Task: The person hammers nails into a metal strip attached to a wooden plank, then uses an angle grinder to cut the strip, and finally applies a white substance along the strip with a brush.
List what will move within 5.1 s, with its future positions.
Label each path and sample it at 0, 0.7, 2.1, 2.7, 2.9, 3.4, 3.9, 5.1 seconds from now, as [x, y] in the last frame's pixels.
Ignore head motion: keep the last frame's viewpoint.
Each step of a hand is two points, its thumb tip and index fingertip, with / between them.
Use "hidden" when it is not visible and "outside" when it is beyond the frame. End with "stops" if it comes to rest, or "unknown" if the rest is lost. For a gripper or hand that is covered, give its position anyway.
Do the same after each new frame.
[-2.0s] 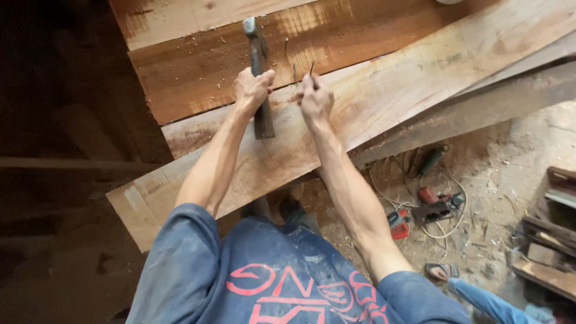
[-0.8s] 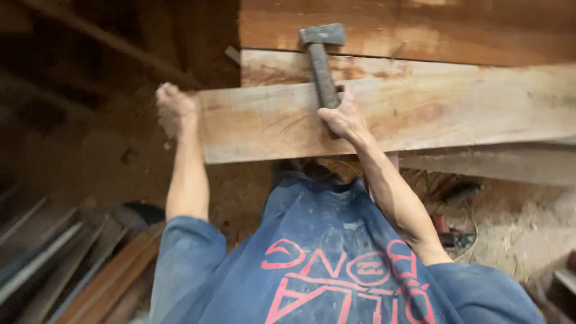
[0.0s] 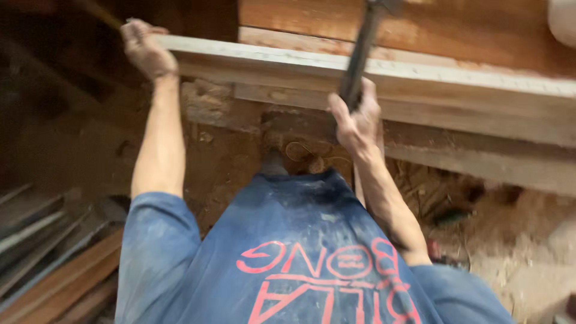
hatchet with dark handle: [360, 54] [334, 83] [330, 98] [335, 95] [333, 88] [324, 92] [316, 82] [345, 75]
long pale plank with white edge strip: [378, 86] [378, 99] [378, 99] [378, 99] [378, 99] [378, 99] [378, 99] [410, 109]
dark nail: hidden [251, 19] [264, 47] [283, 52] [286, 55] [286, 58] [285, 61] [293, 67]
left hand: [125, 9]/[145, 21] [257, 23]/[259, 16] [270, 50]/[272, 46] [290, 55]/[289, 54] [293, 58]/[291, 55] [296, 63]/[291, 59] [288, 59]/[284, 60] [303, 74]/[296, 58]
right hand: [333, 95]/[350, 78] [334, 123]/[352, 93] [319, 123]/[323, 82] [330, 117]/[332, 73] [331, 108]/[336, 62] [335, 108]/[322, 55] [330, 109]/[307, 59] [335, 99]/[336, 59]

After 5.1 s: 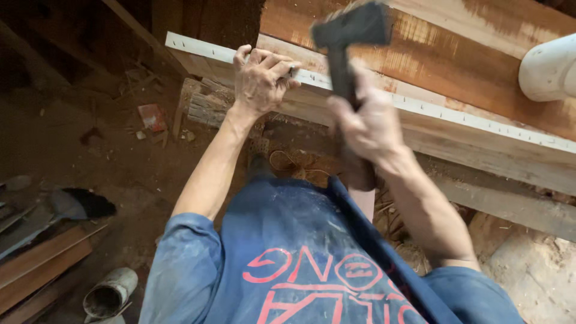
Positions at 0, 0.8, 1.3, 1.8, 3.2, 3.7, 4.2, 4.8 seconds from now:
hatchet with dark handle: [345, 81] [322, 97] [404, 82] [401, 90] [495, 172] [496, 134] [464, 221] [529, 194]
long pale plank with white edge strip: [396, 117] [398, 120] [432, 121] [437, 107] [479, 144] [447, 126] [485, 135] [516, 141]
dark nail: [295, 70] [335, 86] [358, 96] hidden hidden hidden hidden hidden
dark nail: [387, 63] [387, 63] [387, 63] hidden hidden [438, 69] [480, 81] [517, 103]
left hand: [303, 78]/[299, 63] [297, 78]/[289, 64] [366, 45]/[352, 38] [377, 49]/[376, 49] [435, 80]/[432, 77] [440, 60]/[434, 59] [474, 85]/[470, 81] [514, 107]/[513, 104]
right hand: [334, 101]/[339, 66] [317, 110]/[325, 65] [391, 89]/[399, 81] [388, 96]/[398, 84] [487, 172]/[515, 159] [489, 136]/[509, 114] [458, 216]/[455, 204] [521, 203]/[524, 172]

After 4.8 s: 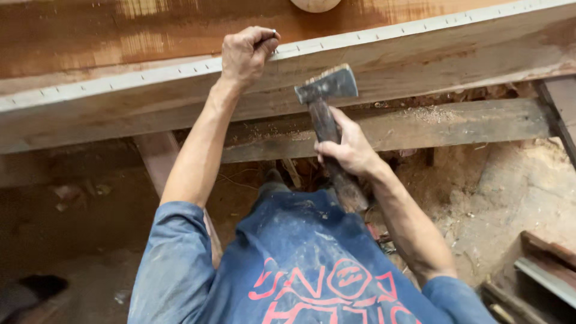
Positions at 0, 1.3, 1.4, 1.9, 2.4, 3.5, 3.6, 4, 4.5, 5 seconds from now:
hatchet with dark handle: [328, 131] [321, 68] [320, 72] [321, 71] [311, 71] [341, 30] outside [333, 80] [315, 92] [308, 77]
long pale plank with white edge strip: [288, 76] [277, 76] [277, 76] [277, 76] [277, 76] [277, 73] [275, 73] [278, 72] [276, 72] [275, 77]
dark nail: [274, 33] [276, 46] [267, 31] [275, 41] hidden [273, 55] stops
left hand: [276, 39]/[276, 35] [281, 49]/[278, 46] [275, 39]/[275, 39] [280, 47]/[279, 43] [280, 49]/[278, 47] [254, 67]/[255, 63] [253, 67]/[254, 63] [251, 65]/[254, 60] [262, 72]/[256, 59] [258, 69]/[256, 61]
right hand: [317, 146]/[316, 107] [313, 86]/[314, 36] [313, 92]/[317, 43] [314, 90]/[315, 43] [314, 80]/[311, 23] [328, 51]/[328, 3] [346, 28]/outside [321, 78]/[329, 58] [300, 89]/[302, 67] [310, 89]/[301, 39]

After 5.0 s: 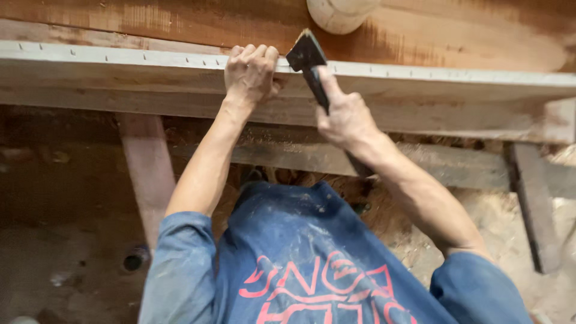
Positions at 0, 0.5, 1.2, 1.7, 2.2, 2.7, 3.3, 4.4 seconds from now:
hatchet with dark handle: [320, 93] [324, 95] [353, 78] [345, 91] [337, 82] [319, 64] [412, 94] [513, 166]
long pale plank with white edge strip: [284, 83] [291, 83] [288, 94] [254, 96] [300, 92] [321, 97] [385, 86] [463, 94]
left hand: [268, 71]/[268, 63] [268, 73]/[267, 68] [264, 87]/[269, 84] [236, 31]/[220, 29] outside outside [353, 43]/[348, 44] [557, 67]/[556, 62]
right hand: [319, 105]/[322, 54] [318, 108]/[330, 66] [335, 86]/[345, 73] [333, 97]/[333, 91] [323, 84]/[328, 83] [307, 64]/[323, 66] [412, 87]/[406, 76] [513, 159]/[509, 155]

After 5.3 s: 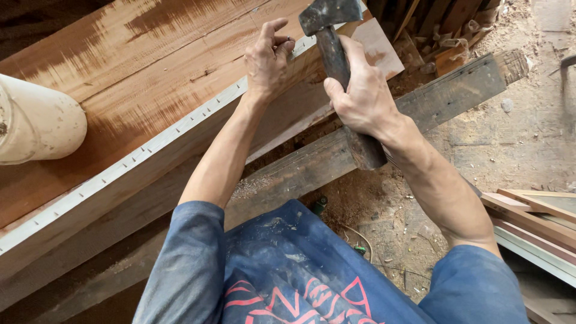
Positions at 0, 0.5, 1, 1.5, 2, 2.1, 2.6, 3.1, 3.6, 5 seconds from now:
hatchet with dark handle: [338, 72] [332, 70] [348, 56] [335, 66] [338, 58] [329, 69] [342, 57] [350, 88] [330, 79] [363, 67]
long pale plank with white edge strip: [167, 155] [167, 155] [167, 155] [167, 155] [167, 155] [167, 155] [167, 155] [173, 159] [174, 155] [182, 152]
dark nail: [289, 41] [292, 39] [291, 35] [292, 38] [296, 41] hidden hidden hidden [298, 53] [298, 53]
left hand: [287, 40]/[284, 20] [291, 39]/[285, 23] [285, 33]/[281, 20] [288, 37]/[281, 23] [290, 40]/[285, 29] [290, 37]/[284, 25] [293, 43]/[284, 25] [292, 82]/[264, 67] [286, 77]/[264, 63] [283, 86]/[262, 79]
right hand: [329, 79]/[338, 35] [327, 75]/[336, 29] [341, 60]/[349, 10] [330, 80]/[339, 32] [327, 62]/[330, 23] [332, 70]/[328, 34] [339, 62]/[342, 19] [340, 94]/[358, 62] [327, 87]/[334, 51] [351, 77]/[369, 43]

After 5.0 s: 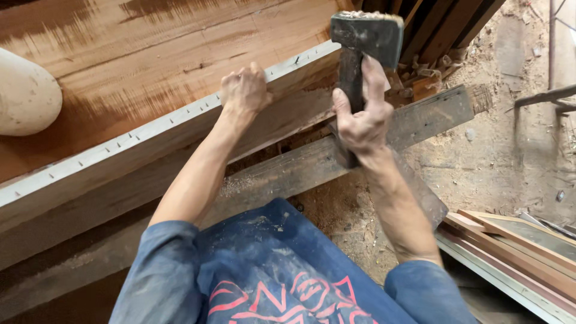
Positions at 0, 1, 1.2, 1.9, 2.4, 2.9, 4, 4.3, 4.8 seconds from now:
hatchet with dark handle: [353, 81] [334, 81] [389, 43] [321, 90] [332, 80] [364, 62] [242, 167] [265, 180] [258, 185]
long pale plank with white edge strip: [162, 144] [157, 149] [156, 147] [141, 149] [144, 149] [146, 147] [92, 167] [106, 166] outside
left hand: [272, 91]/[251, 81] [263, 86]/[255, 72] [261, 85]/[252, 78] [261, 89]/[250, 72] [254, 85]/[246, 78] [255, 88]/[248, 77] [173, 116]/[132, 97] [167, 132]/[138, 132] [142, 157]/[112, 119]
right hand: [341, 89]/[361, 60] [333, 80]/[337, 40] [375, 54]/[406, 15] [311, 94]/[327, 65] [321, 92]/[334, 71] [348, 71]/[373, 40] [234, 171]/[229, 148] [255, 181]/[273, 161] [224, 195]/[252, 192]

